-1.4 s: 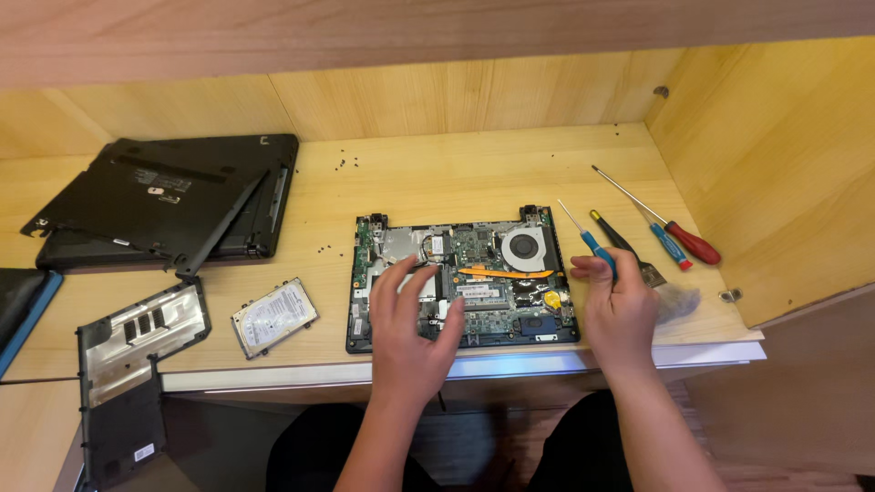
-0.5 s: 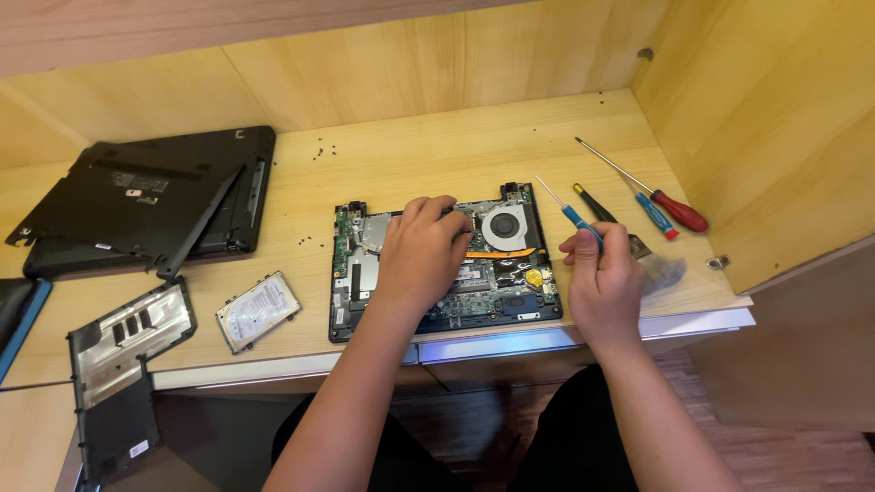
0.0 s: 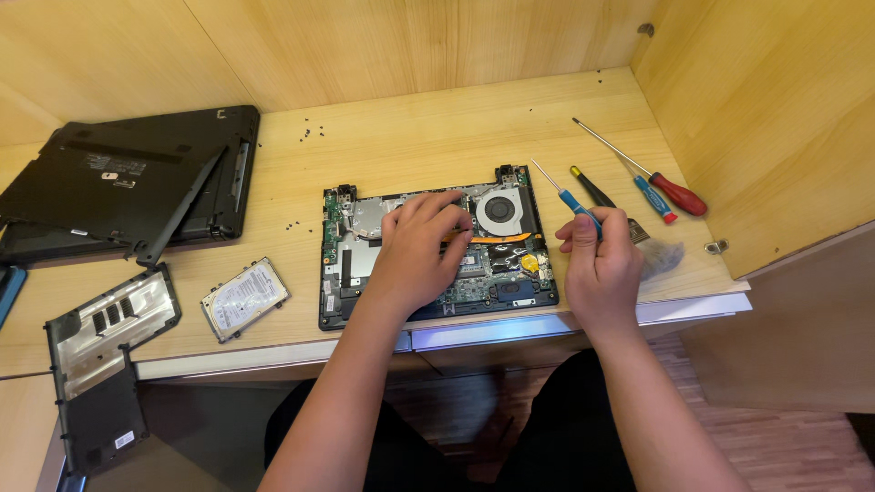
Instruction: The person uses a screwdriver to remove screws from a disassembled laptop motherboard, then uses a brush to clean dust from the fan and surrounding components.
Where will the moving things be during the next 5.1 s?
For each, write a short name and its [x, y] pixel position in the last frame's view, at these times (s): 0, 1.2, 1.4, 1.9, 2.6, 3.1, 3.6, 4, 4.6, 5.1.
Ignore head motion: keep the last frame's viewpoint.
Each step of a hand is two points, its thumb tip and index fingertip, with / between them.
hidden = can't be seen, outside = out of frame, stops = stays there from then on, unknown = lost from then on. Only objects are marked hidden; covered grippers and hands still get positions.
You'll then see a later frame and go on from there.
small blue screwdriver with red cap: [569, 200] [563, 203] [562, 203] [557, 205] [556, 205] [555, 205] [556, 206] [557, 205] [582, 214] [507, 212]
left hand: [467, 237]/[469, 231] [467, 231]/[468, 214] [468, 220]/[467, 219] [471, 213]/[467, 215] [469, 205]/[468, 208] [475, 211]/[469, 213] stops
right hand: [589, 212]/[577, 228] [583, 215]/[573, 231] [582, 213]/[572, 229] [578, 215]/[570, 232] [576, 212]/[566, 235] [575, 212]/[567, 234] [576, 213]/[567, 234] [577, 214]/[568, 234] [574, 223]/[587, 211] [507, 204]/[506, 213]

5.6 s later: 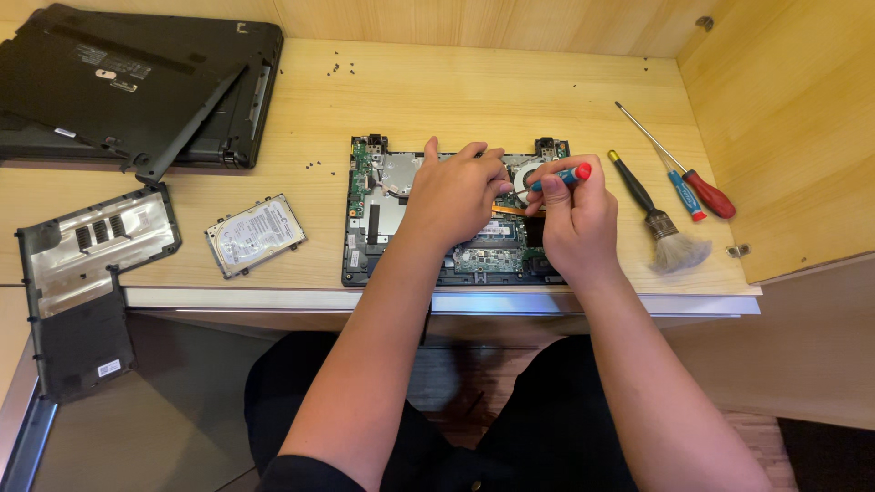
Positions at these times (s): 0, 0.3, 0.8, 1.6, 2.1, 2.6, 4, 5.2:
small blue screwdriver with red cap: [552, 180] [552, 179] [551, 179] [554, 156] [559, 162] [555, 161] [557, 161] [560, 157]
right hand: [556, 169]/[547, 181] [554, 168]/[544, 180] [553, 170]/[546, 180] [554, 141]/[547, 151] [564, 152]/[553, 162] [557, 149]/[546, 161] [562, 149]/[549, 161] [564, 148]/[553, 156]

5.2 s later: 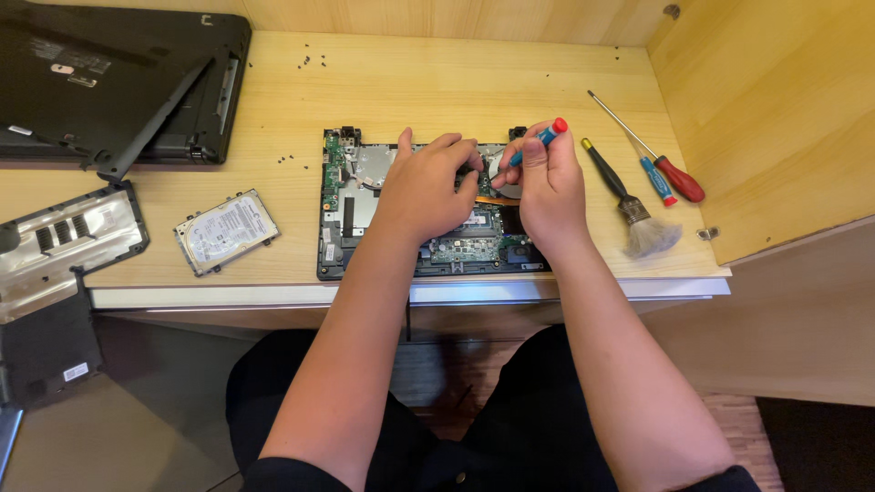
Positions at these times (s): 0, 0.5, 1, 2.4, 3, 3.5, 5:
small blue screwdriver with red cap: [533, 145] [529, 143] [616, 149] [620, 179] [619, 183] stops
left hand: [476, 174]/[474, 175] [472, 171]/[472, 176] [471, 171]/[474, 172] [369, 191]/[366, 184] [370, 192]/[368, 184] [365, 192]/[362, 186] [377, 207]/[370, 192]
right hand: [536, 136]/[526, 145] [529, 131]/[517, 145] [612, 144]/[605, 138] [648, 156]/[615, 172] stops

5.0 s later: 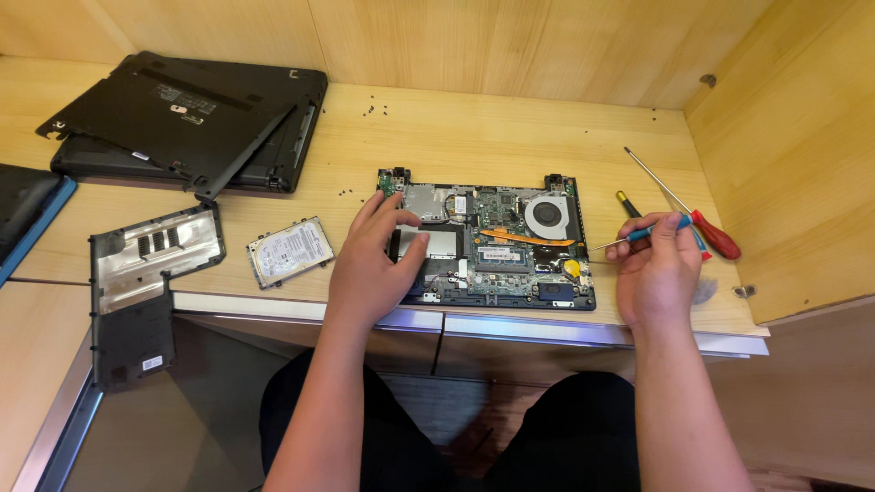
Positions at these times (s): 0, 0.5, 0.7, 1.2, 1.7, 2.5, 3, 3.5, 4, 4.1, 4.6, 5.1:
left hand: [424, 239]/[420, 226] [426, 273]/[443, 272] [430, 272]/[446, 277] [429, 275]/[447, 277] [443, 281]/[454, 264] [463, 282]/[467, 278] stops

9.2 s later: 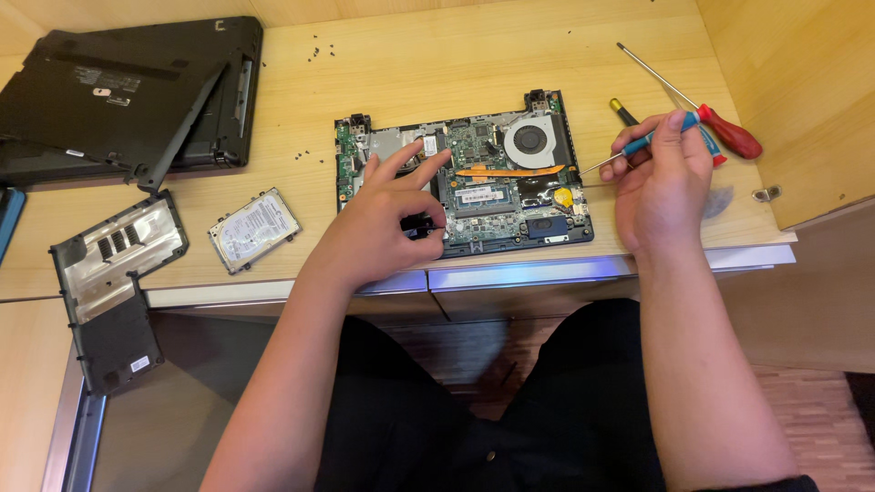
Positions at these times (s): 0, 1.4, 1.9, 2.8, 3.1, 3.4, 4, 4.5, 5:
small blue screwdriver with red cap: [644, 141] [644, 143] [645, 137] [509, 209] [510, 207] [526, 202] [532, 197] stops
right hand: [683, 110]/[645, 130] [680, 111]/[647, 136] [676, 112]/[647, 132] [497, 197]/[487, 208] [502, 197]/[494, 204] [522, 191]/[513, 196] [534, 184]/[524, 190] stops

